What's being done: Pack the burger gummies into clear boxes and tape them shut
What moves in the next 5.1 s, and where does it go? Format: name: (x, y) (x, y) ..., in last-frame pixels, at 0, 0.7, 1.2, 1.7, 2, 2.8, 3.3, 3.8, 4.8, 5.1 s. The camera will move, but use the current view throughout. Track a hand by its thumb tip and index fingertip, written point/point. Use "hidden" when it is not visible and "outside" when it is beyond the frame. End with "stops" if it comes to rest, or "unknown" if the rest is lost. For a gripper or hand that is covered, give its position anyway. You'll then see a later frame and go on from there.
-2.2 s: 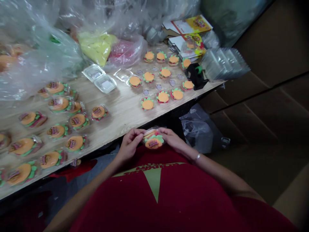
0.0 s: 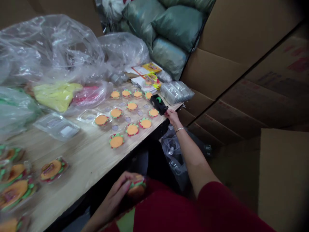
burger gummy in clear box: (137, 186) (126, 185) (127, 191) (119, 188) (77, 183) (61, 192) stops
burger gummy in clear box: (117, 141) (117, 141) (117, 141) (117, 141) (117, 141) (112, 172) (113, 176) (118, 173) (125, 200) (125, 195)
left hand: (133, 179)/(139, 180) (126, 170)/(126, 172) (127, 174)/(127, 177) (118, 170)/(116, 173) (94, 151)/(92, 152) (108, 158)/(108, 161) (103, 159)/(116, 161) (109, 176)/(113, 160) (118, 189)/(123, 185) (118, 182)/(122, 182)
right hand: (165, 108)/(168, 111) (129, 171)/(136, 170) (129, 169)/(130, 164) (120, 168)/(125, 172) (130, 145)/(127, 146) (115, 161)/(108, 151) (114, 194)/(108, 164) (124, 169)/(121, 155) (127, 184)/(126, 188) (125, 181)/(127, 185)

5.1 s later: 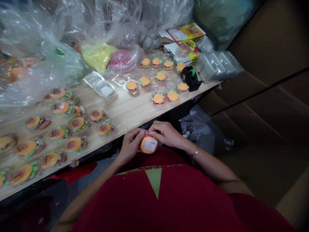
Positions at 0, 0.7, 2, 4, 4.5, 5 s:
burger gummy in clear box: (149, 144) (151, 148) (145, 148) (144, 144) (147, 144) (154, 140)
left hand: (145, 132)/(147, 135) (144, 143)/(148, 140) (137, 144)/(141, 142) (141, 146)/(142, 146) (145, 136)/(144, 139) (155, 132)/(151, 136)
right hand: (151, 135)/(151, 138) (155, 139)/(156, 141) (150, 138)/(149, 139) unknown

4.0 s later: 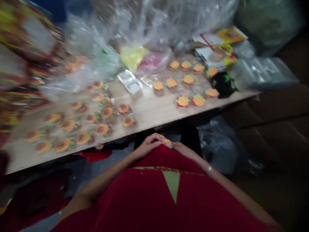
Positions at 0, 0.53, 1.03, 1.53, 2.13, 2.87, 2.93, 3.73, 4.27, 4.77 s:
burger gummy in clear box: (167, 142) (167, 144) (171, 142) (174, 140) (174, 129) (175, 139) (175, 139) (153, 120) (142, 114) (142, 114)
left hand: (163, 144)/(162, 144) (166, 135)/(164, 137) (178, 133)/(172, 137) (182, 131)/(177, 135) (184, 118)/(177, 123) (183, 127)/(180, 131) (182, 127)/(179, 131) (160, 112)/(157, 115) (181, 97)/(179, 100) unknown

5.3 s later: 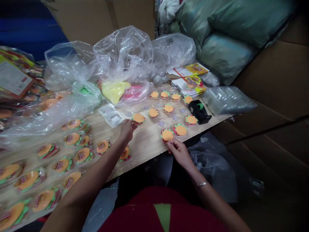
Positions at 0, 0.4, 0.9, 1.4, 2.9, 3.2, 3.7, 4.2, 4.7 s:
burger gummy in clear box: (138, 119) (143, 151) (143, 161) (138, 160) (141, 179) (146, 172) (148, 173) (148, 169) (148, 169)
left hand: (135, 116)/(136, 118) (136, 147)/(135, 150) (137, 154)/(141, 152) (130, 150)/(136, 147) (141, 170)/(141, 164) (137, 163)/(146, 159) (142, 172)/(144, 163) (141, 166)/(143, 157) (142, 166)/(144, 159)
right hand: (167, 142)/(168, 147) (150, 147)/(147, 145) (150, 161)/(148, 154) (145, 174)/(139, 177) (146, 186)/(141, 170) (147, 190)/(151, 161) (152, 173)/(150, 166) (153, 170)/(152, 164) (153, 169)/(149, 166)

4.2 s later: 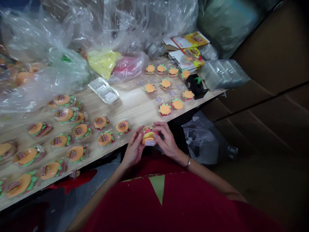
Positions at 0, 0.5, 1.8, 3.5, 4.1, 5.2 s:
burger gummy in clear box: (149, 137) (149, 137) (151, 159) (153, 155) hidden (175, 192)
left hand: (142, 134)/(143, 127) (143, 134)/(144, 129) (155, 145)/(152, 148) (151, 146)/(148, 148) (143, 167)/(145, 164) (166, 187)/(162, 181)
right hand: (154, 136)/(152, 131) (153, 135)/(150, 133) (153, 145)/(156, 148) (160, 144)/(159, 146) (135, 168)/(135, 164) (190, 182)/(183, 180)

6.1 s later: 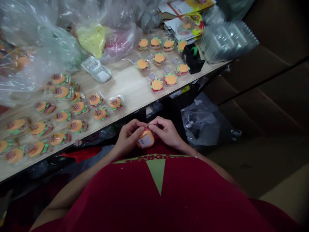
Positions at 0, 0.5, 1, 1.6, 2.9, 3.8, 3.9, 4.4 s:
burger gummy in clear box: (145, 139) (141, 122) (144, 117) (150, 102) (142, 83) (128, 75) (127, 76) (125, 83)
left hand: (146, 127)/(147, 128) (133, 114)/(135, 114) (144, 128)/(147, 136) (148, 101)/(147, 97) (142, 86)/(142, 83) (129, 74)/(130, 72) (128, 75)/(129, 73) (126, 83)/(125, 85)
right hand: (150, 126)/(150, 128) (151, 116)/(152, 120) (146, 102)/(151, 110) (157, 90)/(157, 97) (201, 57)/(201, 64) (201, 64)/(198, 67) (201, 64)/(199, 67) (154, 86)/(156, 86)

